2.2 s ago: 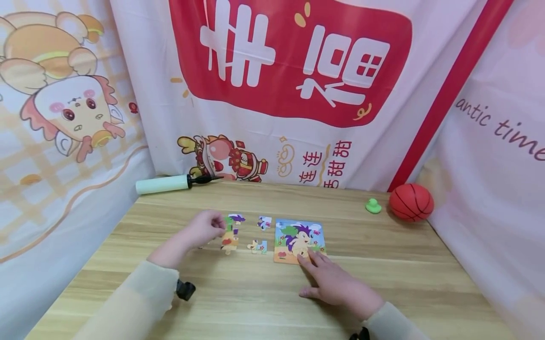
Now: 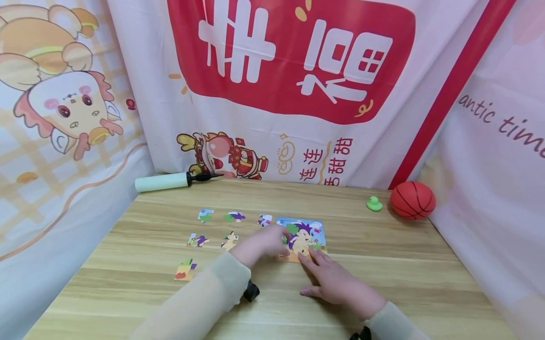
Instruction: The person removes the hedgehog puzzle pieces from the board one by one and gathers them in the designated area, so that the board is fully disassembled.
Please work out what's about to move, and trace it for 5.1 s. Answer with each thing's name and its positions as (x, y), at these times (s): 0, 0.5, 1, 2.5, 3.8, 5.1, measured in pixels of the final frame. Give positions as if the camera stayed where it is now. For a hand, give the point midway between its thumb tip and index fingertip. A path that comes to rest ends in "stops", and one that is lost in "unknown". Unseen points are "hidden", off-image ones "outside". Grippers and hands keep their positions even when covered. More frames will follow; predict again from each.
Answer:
beige hedgehog body puzzle piece: (297, 253) (297, 253) (302, 253) (303, 252) (266, 248) (223, 274)
left hand: (286, 246) (292, 250) (294, 250) (294, 249) (258, 239) (214, 263)

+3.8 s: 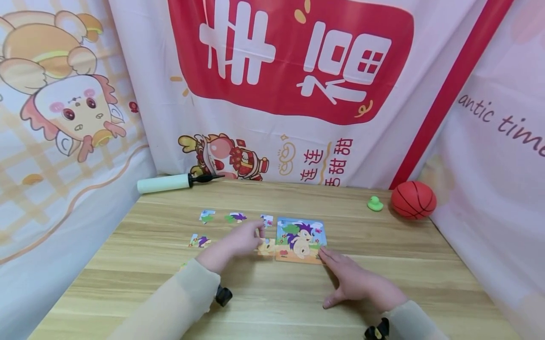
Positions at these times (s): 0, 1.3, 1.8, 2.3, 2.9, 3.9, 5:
beige hedgehog body puzzle piece: (267, 247) (224, 273) stops
left hand: (259, 239) (216, 263) (223, 251) (270, 238) (303, 250) (309, 251) (310, 248)
right hand: (315, 274) (316, 274) (315, 274) (315, 274) (317, 275) (315, 247) unknown

